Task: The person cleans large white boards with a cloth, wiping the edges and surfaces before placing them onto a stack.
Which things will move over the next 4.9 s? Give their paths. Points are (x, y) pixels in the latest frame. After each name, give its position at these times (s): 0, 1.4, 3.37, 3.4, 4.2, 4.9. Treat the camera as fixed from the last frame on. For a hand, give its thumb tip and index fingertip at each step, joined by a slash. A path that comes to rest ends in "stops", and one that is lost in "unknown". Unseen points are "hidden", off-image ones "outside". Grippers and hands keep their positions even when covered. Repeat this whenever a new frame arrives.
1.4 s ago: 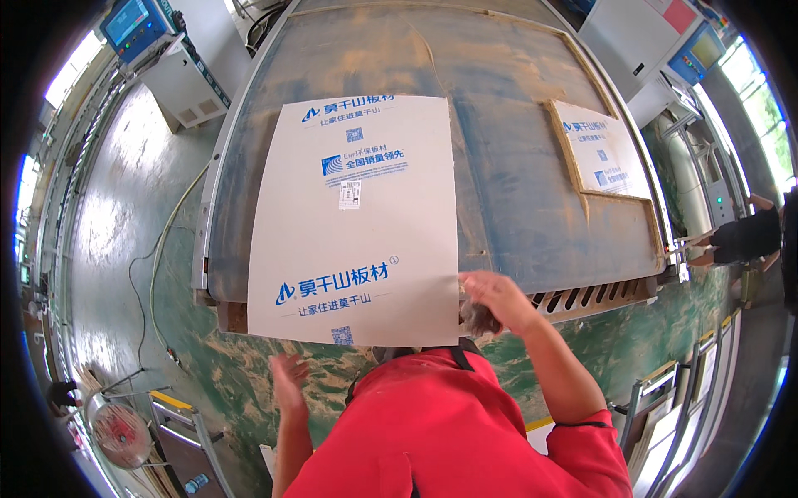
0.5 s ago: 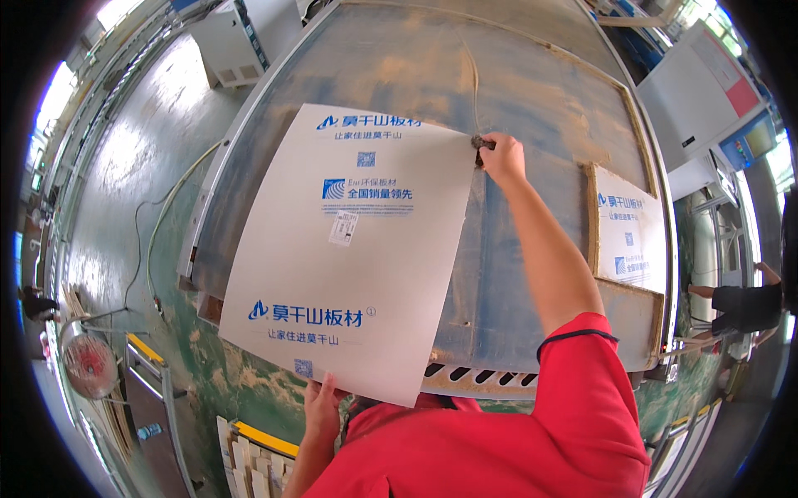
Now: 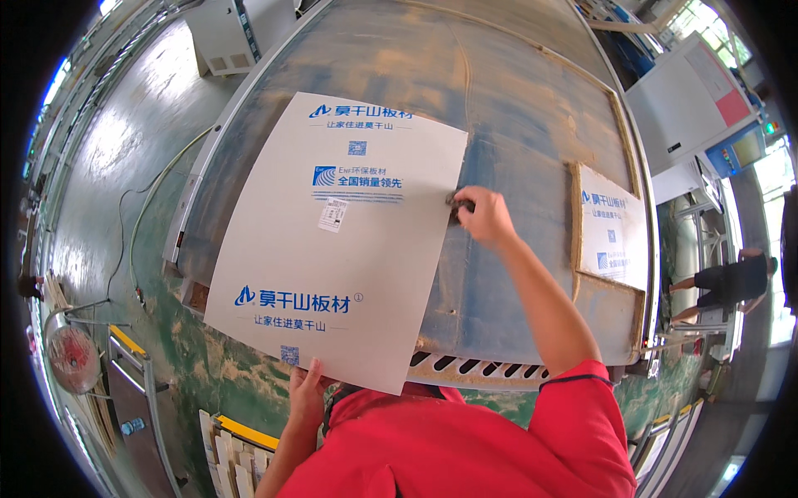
large white board with blue print: (337, 233) (295, 268) (289, 283) (287, 284) (299, 313) (298, 316)
crumpled grey cloth: (458, 204) (449, 284) (406, 390) (409, 389) (468, 276) (461, 281)
left hand: (314, 360)/(318, 349) (265, 374)/(270, 362) (264, 375)/(272, 362) (263, 376)/(271, 362) (239, 409)/(242, 393) (240, 412)/(244, 394)
right hand: (464, 209)/(459, 200) (426, 256)/(433, 261) (409, 381)/(414, 374) (411, 378)/(415, 372) (447, 249)/(452, 252) (457, 255)/(458, 253)

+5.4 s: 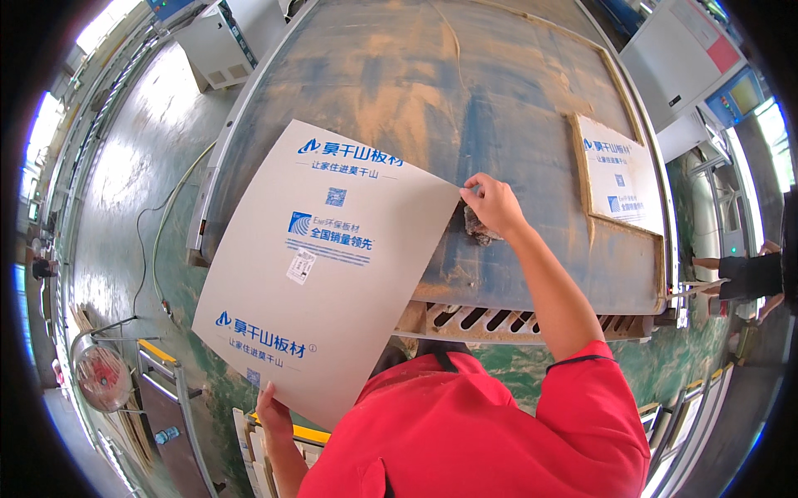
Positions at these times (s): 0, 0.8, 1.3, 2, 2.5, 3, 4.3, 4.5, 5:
large white board with blue print: (317, 271) (314, 277) (333, 287) (325, 298) (322, 295) (324, 296) (327, 300) (327, 292) (324, 302)
crumpled grey cloth: (479, 224) (480, 221) (516, 276) (343, 158) (351, 142) (350, 134) (193, 271) (196, 294) (243, 273)
left hand: (269, 385)/(272, 369) (268, 389)/(274, 375) (255, 374)/(264, 367) (248, 359)/(266, 354) (252, 360)/(264, 352) (255, 359)/(265, 350) (261, 367)/(271, 358) (261, 368)/(272, 358) (243, 361)/(257, 354)
right hand: (468, 193)/(471, 196) (461, 190)/(465, 191) (502, 241)/(509, 245) (344, 165)/(341, 154) (354, 147)/(352, 134) (354, 140)/(357, 132) (192, 277)/(189, 272) (208, 313)/(204, 311) (244, 269)/(243, 263)

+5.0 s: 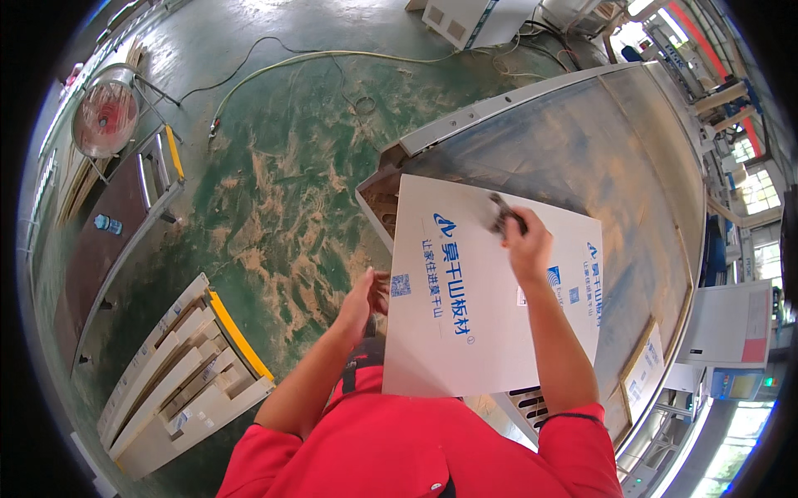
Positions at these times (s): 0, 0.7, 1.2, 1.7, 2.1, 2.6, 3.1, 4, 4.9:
large white board with blue print: (493, 289) (494, 292) (496, 290) (513, 277) (500, 268) (505, 270) (517, 268) (526, 317) (495, 297)
crumpled grey cloth: (501, 218) (573, 283) (571, 288) (585, 252) (633, 225) (658, 231) (643, 334) (599, 397) (572, 371)
left hand: (370, 269)/(391, 275) (363, 180)/(373, 195) (418, 152)/(408, 162) (447, 176)/(431, 144) (375, 257)/(367, 248) (395, 282)/(402, 278) (424, 273)/(432, 271) (385, 301)/(392, 293) (365, 268)/(370, 260)
right hand: (512, 219)/(510, 212) (580, 290)/(582, 285) (580, 297)/(584, 293) (577, 265)/(580, 260) (626, 218)/(620, 216) (650, 234)/(647, 230) (626, 345)/(628, 335) (606, 396)/(606, 394) (584, 361)/(584, 360)

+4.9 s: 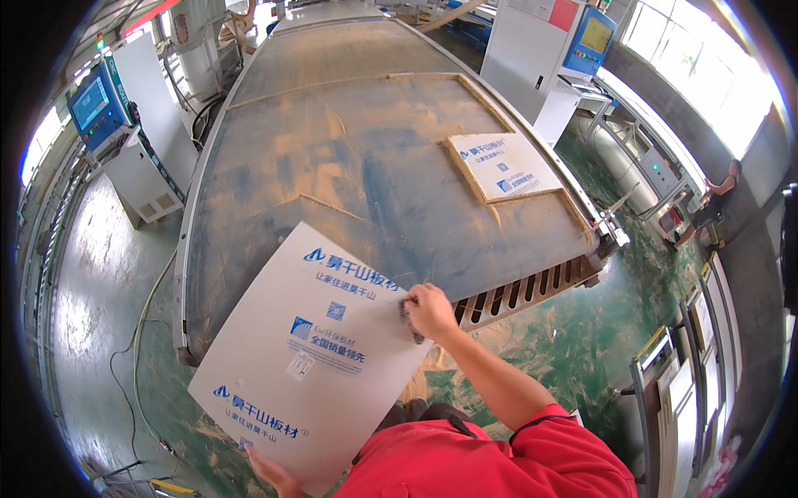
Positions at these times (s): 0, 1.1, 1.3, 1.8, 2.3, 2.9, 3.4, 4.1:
large white board with blue print: (312, 364) (644, 303) (661, 330) (662, 338) (692, 288) (706, 253) (721, 268) (730, 285)
crumpled grey cloth: (413, 319) (626, 376) (626, 410) (633, 412) (683, 346) (709, 293) (718, 299) (732, 309)
left hand: (243, 447)/(251, 436) (622, 250)/(604, 248) (662, 269)/(651, 270) (669, 295)/(658, 296) (689, 250)/(679, 253) (696, 224)/(689, 228) (717, 241)/(711, 243) (723, 263)/(719, 264)
right hand: (409, 302)/(411, 299) (633, 371)/(633, 368) (634, 409)/(634, 407) (638, 418)/(639, 415) (686, 348)/(688, 347) (712, 295)/(712, 294) (720, 303)/(720, 301) (734, 311)/(733, 310)

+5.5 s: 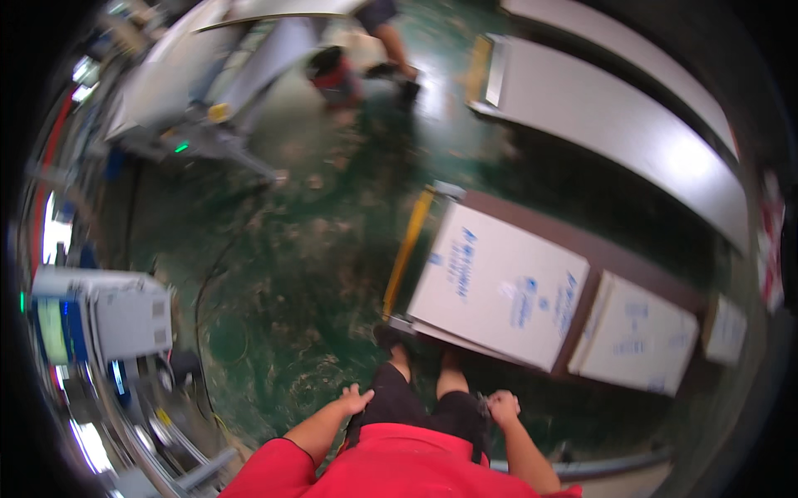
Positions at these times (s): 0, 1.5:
crumpled grey cloth: (484, 406) (215, 445)
left hand: (373, 392)/(354, 384) (317, 471)/(325, 466)
right hand: (489, 402)/(489, 401) (214, 448)/(216, 445)

